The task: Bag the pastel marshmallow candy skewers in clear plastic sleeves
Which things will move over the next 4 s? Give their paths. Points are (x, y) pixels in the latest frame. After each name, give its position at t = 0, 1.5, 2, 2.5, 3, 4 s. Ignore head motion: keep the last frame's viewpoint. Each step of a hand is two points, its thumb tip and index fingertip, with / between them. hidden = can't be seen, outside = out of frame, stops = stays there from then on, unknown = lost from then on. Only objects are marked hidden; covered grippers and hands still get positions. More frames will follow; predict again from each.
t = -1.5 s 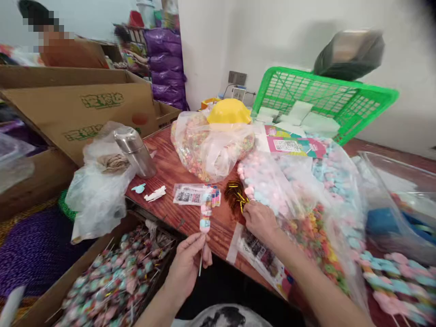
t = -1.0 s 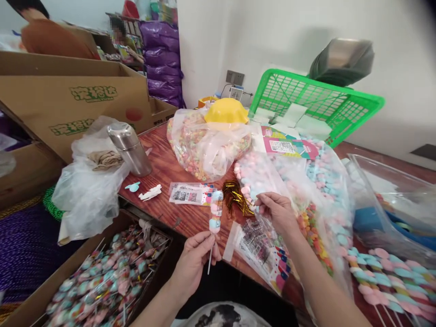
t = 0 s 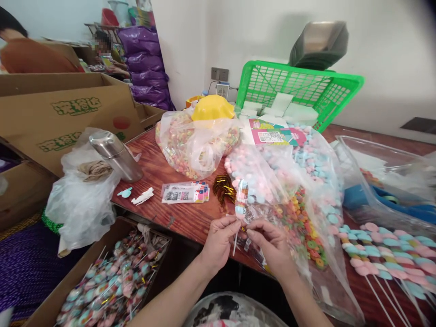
sleeved marshmallow skewer: (241, 202) (289, 247) (288, 244) (320, 280) outside (312, 285)
gold twist tie: (244, 228) (270, 260) (266, 252) (287, 279) (305, 323) (297, 243)
left hand: (244, 223)/(245, 222) (276, 266)/(271, 277) (276, 258)/(268, 274) (300, 289)/(290, 301) outside (311, 249)/(331, 233)
right hand: (248, 231)/(248, 230) (285, 272)/(269, 256) (285, 272)/(282, 267) (302, 293)/(288, 298) outside (316, 258)/(308, 258)

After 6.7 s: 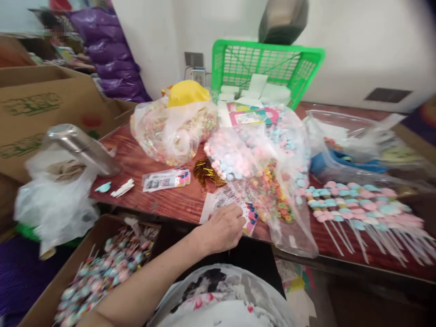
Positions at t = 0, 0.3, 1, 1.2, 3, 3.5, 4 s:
left hand: (238, 230)/(237, 231) (233, 217)/(238, 219) (234, 211)/(236, 215) (233, 211)/(237, 213) (230, 212)/(237, 211) (232, 209)/(234, 216) (235, 207)/(227, 209)

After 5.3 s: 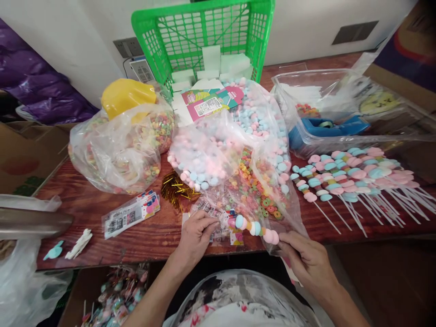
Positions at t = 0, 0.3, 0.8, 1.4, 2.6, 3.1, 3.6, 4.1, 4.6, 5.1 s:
pastel marshmallow skewer: (256, 229) (257, 233) (259, 232) (265, 229) (245, 221) (241, 221) (240, 229) (242, 239) (240, 245) (228, 240)
clear printed plastic sleeve: (217, 218) (218, 217) (218, 216) (219, 215) (219, 218) (219, 217) (222, 227) (231, 241) (235, 245) (224, 240)
left hand: (217, 223)/(221, 224) (216, 223)/(221, 224) (217, 222)/(220, 224) (218, 223)/(220, 221) (216, 225)/(221, 226) (226, 226)/(224, 211) (239, 244)/(234, 228) (236, 259)/(241, 233) (244, 265)/(257, 229) (229, 257)/(231, 237)
right hand: (283, 242)/(274, 242) (288, 249)/(279, 246) (289, 247)/(278, 241) (292, 244)/(283, 240) (278, 221)/(267, 223) (277, 226)/(266, 227) (284, 231)/(270, 234) (283, 238)/(273, 244) (280, 247)/(267, 253) (264, 234)/(257, 237)

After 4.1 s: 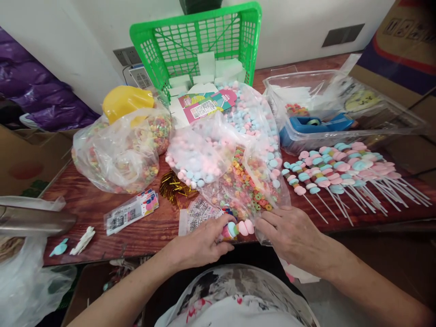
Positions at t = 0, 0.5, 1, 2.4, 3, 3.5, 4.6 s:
pastel marshmallow skewer: (234, 230) (231, 235) (221, 231) (184, 233) (186, 234) (190, 223) (223, 242)
clear printed plastic sleeve: (224, 233) (227, 236) (217, 232) (185, 233) (186, 234) (190, 223) (222, 244)
left hand: (229, 249)/(234, 225) (235, 253)/(247, 220) (222, 247)/(224, 229) (197, 245)/(193, 236) (191, 226)/(194, 238) (190, 210)/(199, 211) (226, 231)/(227, 245)
right hand: (270, 226)/(261, 232) (268, 235)/(255, 241) (252, 223)/(246, 227) (200, 226)/(198, 229) (207, 218)/(197, 223) (204, 215)/(201, 209) (225, 222)/(227, 229)

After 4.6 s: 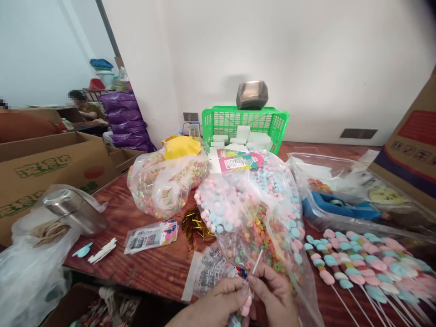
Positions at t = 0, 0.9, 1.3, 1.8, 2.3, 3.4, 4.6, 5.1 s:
pastel marshmallow skewer: (243, 305) hidden hidden (167, 281) (183, 281) (221, 291) (237, 295) (236, 299)
clear printed plastic sleeve: (242, 307) hidden hidden (164, 286) (182, 285) (220, 296) (236, 298) (234, 302)
gold twist tie: hidden hidden hidden hidden (207, 227) (235, 267) (248, 279) (244, 274)
left hand: (252, 289)/(246, 313) (227, 314)/(224, 325) (206, 292)/(198, 307) (178, 254)/(180, 268) (195, 250)/(198, 262) (235, 261)/(234, 275) (247, 278)/(248, 298) (244, 280)/(242, 304)
right hand: (248, 280)/(247, 291) (239, 295)/(235, 307) (216, 278)/(219, 294) (206, 233)/(207, 240) (210, 229)/(212, 233) (249, 270)/(236, 262) (261, 289)/(250, 276) (251, 282)/(248, 247)

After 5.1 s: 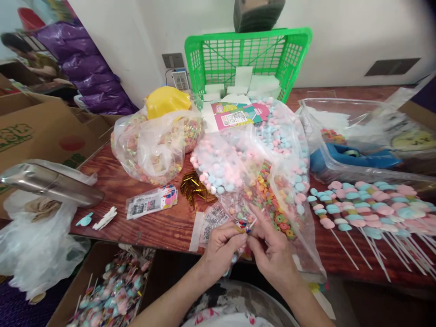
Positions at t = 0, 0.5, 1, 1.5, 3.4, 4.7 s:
pastel marshmallow skewer: (236, 252) (236, 249) (230, 281) (222, 284) hidden hidden
clear printed plastic sleeve: (235, 254) (235, 251) (228, 282) (219, 282) hidden hidden
gold twist tie: (244, 230) (238, 225) (252, 249) (249, 296) hidden hidden
left hand: (245, 235)/(243, 255) (242, 231)/(241, 253) (256, 262)/(251, 275) (250, 296)/(248, 297) (163, 270)/(166, 269) (228, 231)/(232, 237)
right hand: (251, 236)/(248, 206) (251, 244)/(252, 237) (260, 260)/(258, 271) (263, 292)/(254, 293) (285, 243)/(276, 236) unknown

